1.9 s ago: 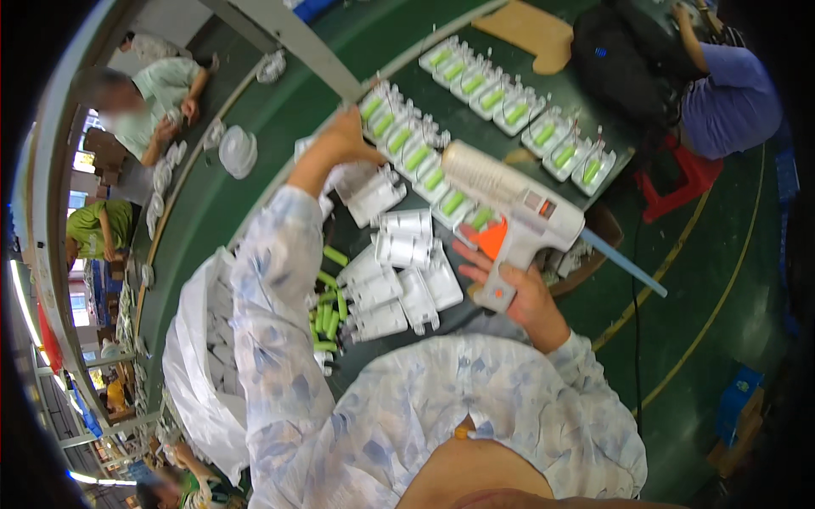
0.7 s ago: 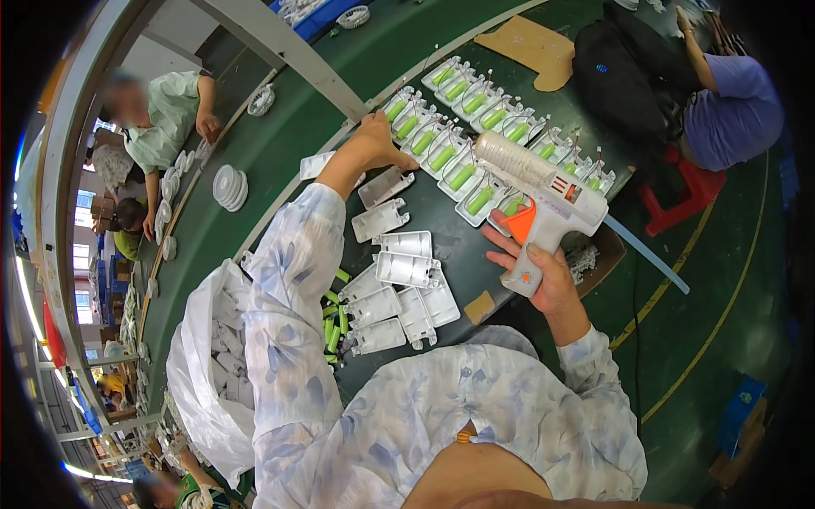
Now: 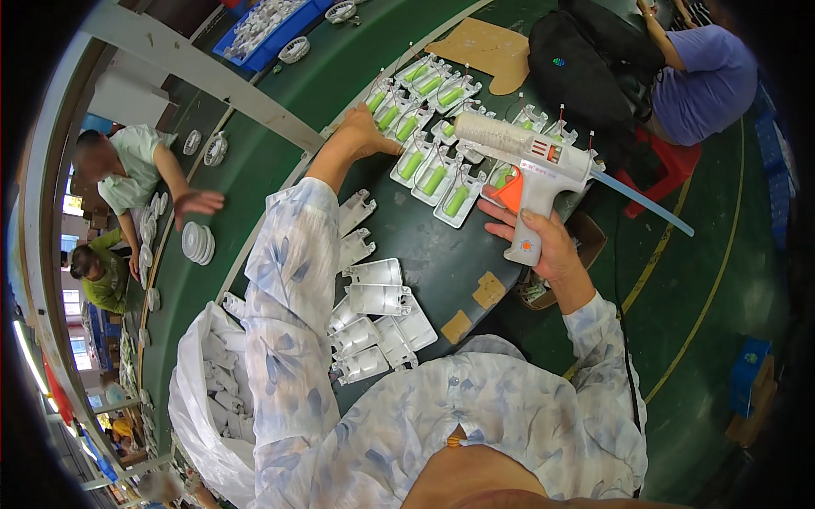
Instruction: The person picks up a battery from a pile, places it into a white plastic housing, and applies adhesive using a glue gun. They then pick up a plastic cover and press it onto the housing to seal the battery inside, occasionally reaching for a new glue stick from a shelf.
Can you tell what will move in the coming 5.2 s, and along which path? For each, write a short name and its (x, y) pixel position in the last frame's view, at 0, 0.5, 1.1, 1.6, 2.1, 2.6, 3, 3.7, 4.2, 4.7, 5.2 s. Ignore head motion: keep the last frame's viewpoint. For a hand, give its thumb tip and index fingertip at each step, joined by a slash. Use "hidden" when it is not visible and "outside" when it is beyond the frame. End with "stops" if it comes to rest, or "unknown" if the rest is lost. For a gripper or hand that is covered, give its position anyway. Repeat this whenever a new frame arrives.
white hot glue gun with orange trigger: (535, 159) (577, 174) (588, 163) (570, 156) (544, 146) (553, 158) (545, 158) (553, 149) (545, 145) stops
white housing with green battery: (411, 164) (411, 164) (439, 125) stops
white housing with green battery: (434, 179) (434, 179) (452, 150) (459, 144) stops
white housing with green battery: (457, 200) (457, 200) (476, 168) (477, 167) (477, 163) (483, 159) stops
white plastic housing: hidden hidden hidden hidden hidden hidden hidden (352, 205) (352, 205) (352, 205) (338, 220)
left hand: (399, 154)/(363, 110) (427, 243)/(390, 166) (459, 193)/(423, 133) (467, 194)/(449, 174) (453, 181)/(437, 170) (395, 153)/(385, 153) (390, 153)/(379, 152) (445, 359)/(432, 341) (443, 358)/(430, 337) (364, 332)/(370, 323) (332, 244)/(326, 240)
right hand: (524, 211)/(507, 177) (561, 225)/(547, 182) (569, 204)/(555, 173) (555, 207)/(535, 177) (532, 195)/(509, 171) (540, 212)/(516, 180) (537, 214)/(513, 184) (544, 200)/(521, 171) (538, 197)/(519, 172) (539, 202)/(517, 178) (537, 207)/(514, 180)

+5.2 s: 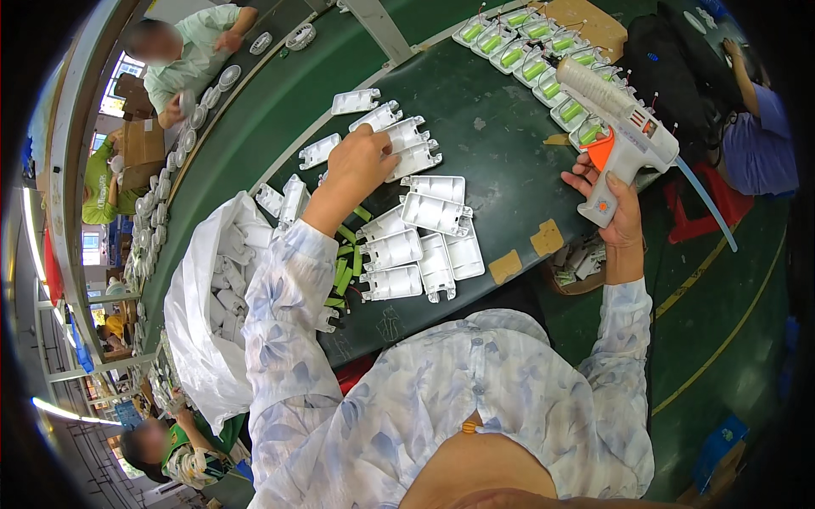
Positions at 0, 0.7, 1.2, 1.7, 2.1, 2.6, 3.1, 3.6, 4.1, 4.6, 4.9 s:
white plastic housing: (413, 159) (488, 115) stops
white plastic housing: (405, 135) (468, 98) stops
white plastic housing: (376, 118) (376, 118) (377, 121) (448, 85) stops
white plastic housing: (355, 102) (355, 102) (361, 103) (433, 69) stops
white plastic housing: (436, 214) (436, 214) (436, 214) (436, 214) (436, 214) (447, 210) (479, 193) (438, 189) (424, 170) (426, 182) (525, 191)
white plastic housing: (436, 188) (436, 188) (436, 188) (436, 188) (436, 188) (436, 188) (412, 172) (391, 157) (401, 156) (410, 155) (521, 155)
left hand: (393, 157)/(386, 151) (461, 104)/(449, 103) (362, 121)/(359, 115) (432, 77)/(435, 68) (437, 117)/(432, 111) (429, 209)/(438, 195) (465, 190)/(459, 179) (422, 177)/(415, 172) (408, 156)/(394, 161) (410, 177)/(398, 180) (504, 168)/(492, 168)

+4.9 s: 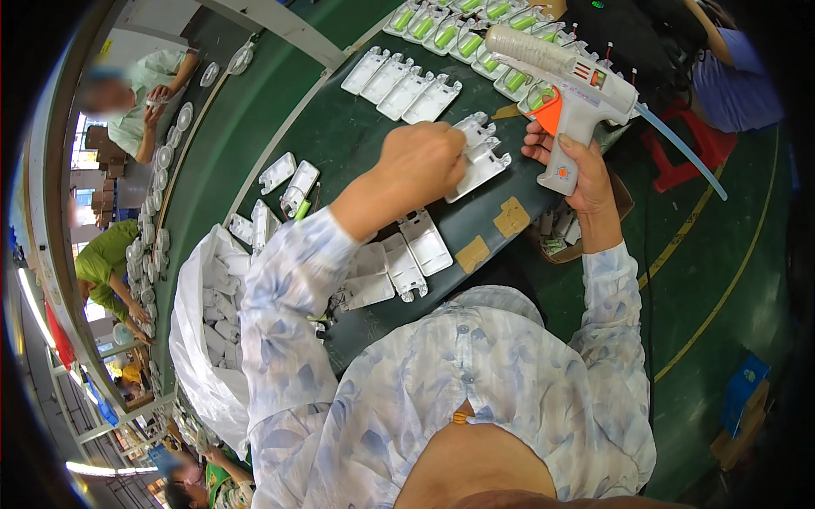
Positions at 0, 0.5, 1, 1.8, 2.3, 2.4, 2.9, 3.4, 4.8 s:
white hot glue gun with orange trigger: (576, 79) (581, 83) (579, 85) (579, 83) (581, 83) (582, 82) (614, 95) (610, 86) (448, 80)
white plastic housing: (479, 172) (476, 134) stops
white plastic housing: (469, 135) (454, 112) stops
white plastic housing: (425, 242) (425, 242) (424, 237) (460, 210) (460, 210) (460, 200) (518, 177) (511, 145) hidden
white plastic housing: (402, 267) (402, 267) (406, 273) (412, 282) (496, 232) (482, 229) (525, 214) (526, 179) hidden
white plastic housing: (299, 187) (299, 187) (299, 187) (299, 187) (299, 187) (299, 187) (299, 187) (299, 187) (321, 156)
left hand: (455, 152)/(443, 154) (431, 193)/(420, 183) (436, 273)/(434, 261) (403, 268)/(415, 256) (477, 232)/(464, 236) (466, 225)/(456, 225) (497, 205)/(502, 199) (502, 175)/(501, 165) (321, 159)/(317, 149)
right hand: (562, 136)/(540, 112) (563, 130)/(540, 111) (563, 131)/(542, 108) (563, 130)/(541, 111) (561, 130)/(539, 111) (561, 130)/(540, 111) (595, 146)/(572, 119) (598, 140)/(576, 103) (484, 178)/(456, 142)

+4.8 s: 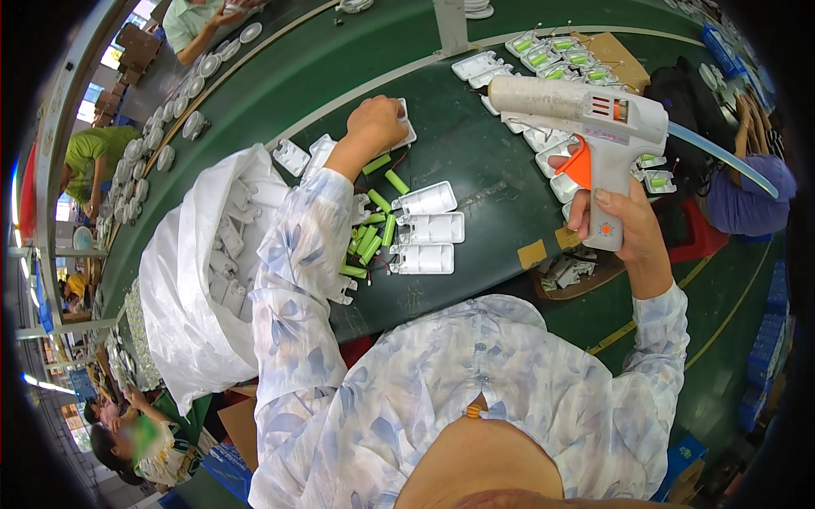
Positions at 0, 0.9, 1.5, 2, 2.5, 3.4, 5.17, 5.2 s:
white hot glue gun with orange trigger: (595, 117) (610, 118) (598, 107) (602, 86) (592, 64) (558, 57) (544, 60) (545, 60)
white plastic housing: (400, 125) (441, 103) (439, 100) (444, 93) stops
green battery with wire lead: (376, 164) (376, 164) (376, 164) (376, 164) (402, 119) (465, 135) (457, 73) (459, 70)
left hand: (401, 128)/(397, 117) (418, 119)/(420, 116) (420, 94)/(415, 90) (390, 131)/(389, 126) (403, 126)/(409, 114) (447, 145)/(456, 133) (455, 71)/(462, 69) (456, 67)/(463, 65)
right hand: (601, 192)/(570, 161) (611, 174)/(583, 148) (602, 161)/(577, 138) (616, 143)/(584, 114) (592, 118)/(573, 96) (555, 100)/(548, 97) (547, 98)/(537, 100) (548, 98)/(538, 100)

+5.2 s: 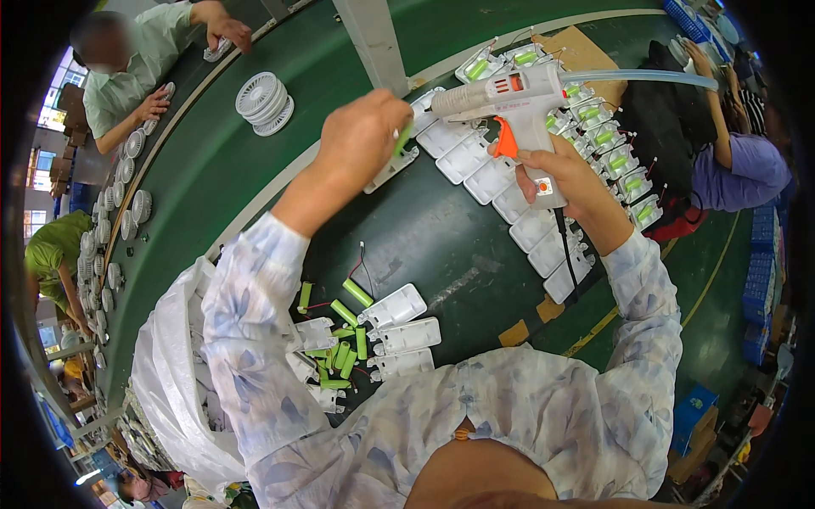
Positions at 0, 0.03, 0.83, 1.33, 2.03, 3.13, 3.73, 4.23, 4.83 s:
white hot glue gun with orange trigger: (512, 97) (514, 96) (526, 105) (526, 105) (517, 92) (514, 92) (529, 106) (552, 136) (525, 128)
green battery with wire lead: (402, 137) (405, 131) (428, 111) stops
green battery with wire lead: (358, 293) (358, 293) (358, 293) (358, 293) (358, 293) (358, 293) (358, 293) (377, 265) (392, 247)
left hand: (399, 129)/(407, 125) (400, 121)/(409, 117) (422, 98)/(430, 94) (426, 103)/(435, 99) (406, 300)/(397, 288) (320, 280)/(318, 269) (338, 279)/(337, 273) (380, 269)/(370, 261) (395, 252)/(395, 245)
right hand: (520, 153)/(507, 151) (522, 153)/(508, 151) (533, 161)/(516, 159) (531, 159)/(516, 158) (517, 145)/(508, 151) (519, 145)/(504, 146) (544, 160)/(515, 144) (563, 199)/(547, 192) (536, 191)/(528, 187)

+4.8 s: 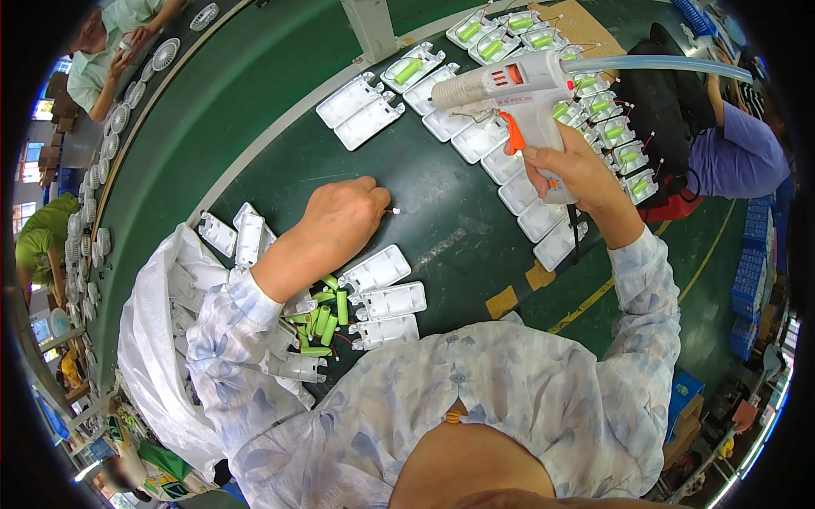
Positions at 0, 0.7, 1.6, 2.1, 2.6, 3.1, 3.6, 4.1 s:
white hot glue gun with orange trigger: (516, 87) (537, 94) (532, 79) (551, 87) (562, 115) (543, 120) (554, 119) (560, 126)
green battery with wire lead: (373, 206) (435, 92) stops
green battery with wire lead: (329, 280) hidden hidden (325, 266) (376, 194) (392, 204) (428, 133) (455, 121)
left hand: (377, 213)/(378, 206) (440, 72)/(443, 69) (354, 243)/(350, 236) (308, 262)/(314, 256) (370, 198)/(366, 189) (383, 212)/(387, 205) (432, 119)/(431, 114) (461, 103)/(461, 96)
right hand: (527, 150)/(518, 147) (544, 153)/(522, 144) (532, 141)/(522, 140) (555, 150)/(530, 136) (571, 180)/(551, 168) (553, 186)/(542, 179) (559, 183)/(543, 175) (563, 189)/(544, 179)

